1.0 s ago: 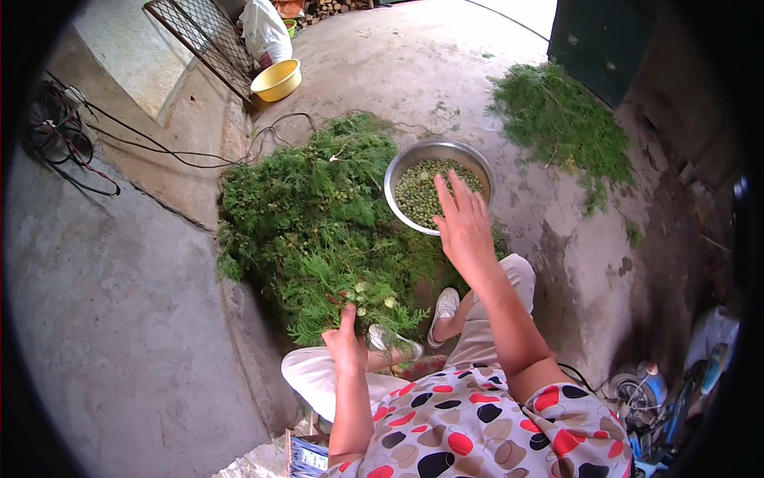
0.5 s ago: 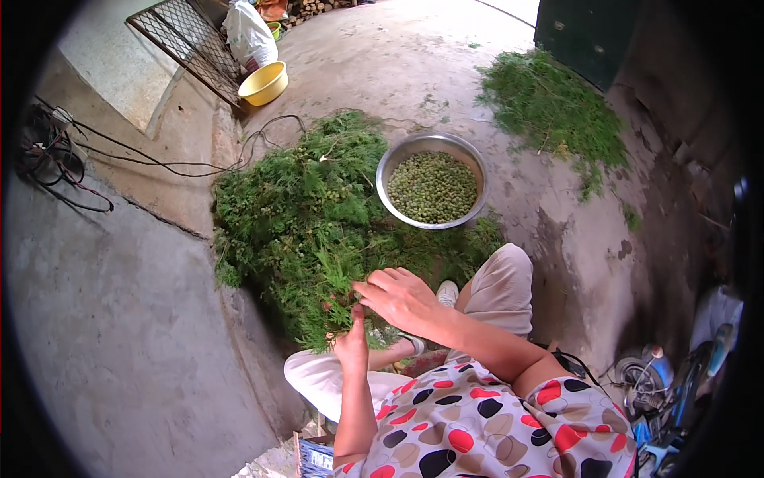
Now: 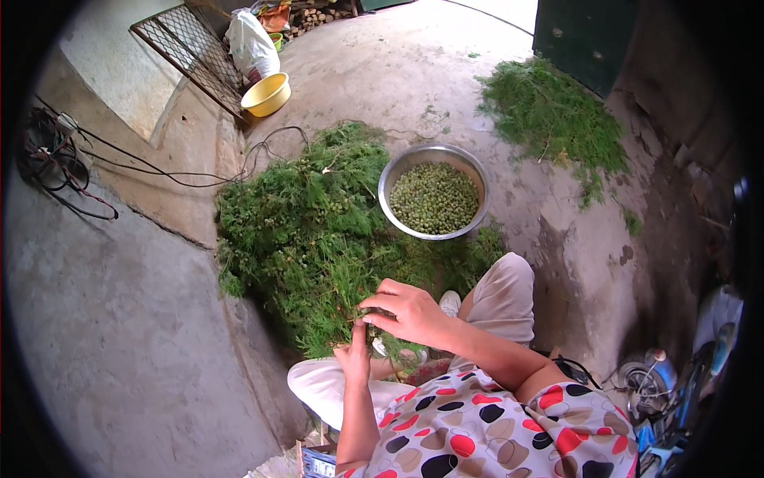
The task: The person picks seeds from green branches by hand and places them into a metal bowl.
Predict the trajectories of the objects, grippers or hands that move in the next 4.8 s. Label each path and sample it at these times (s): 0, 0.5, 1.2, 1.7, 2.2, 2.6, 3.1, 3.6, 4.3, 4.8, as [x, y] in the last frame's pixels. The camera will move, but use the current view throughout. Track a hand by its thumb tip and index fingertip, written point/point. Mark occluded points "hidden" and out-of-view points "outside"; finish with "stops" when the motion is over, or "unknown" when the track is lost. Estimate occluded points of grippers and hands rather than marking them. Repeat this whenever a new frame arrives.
left hand: [361, 319]/[355, 310] [372, 325]/[351, 305] [351, 321]/[337, 309] [343, 321]/[332, 310] [356, 320]/[343, 310] [367, 326]/[345, 307] [367, 324]/[350, 309] [369, 326]/[361, 313] [367, 330]/[359, 317] [356, 328]/[353, 318]
right hand: [372, 317]/[369, 305] [370, 324]/[375, 308] [386, 291]/[376, 289] [445, 181]/[428, 188] [377, 306]/[374, 300] [377, 324]/[370, 310] [380, 329]/[377, 308] [381, 326]/[371, 311] [375, 329]/[366, 310] [401, 273]/[406, 254]

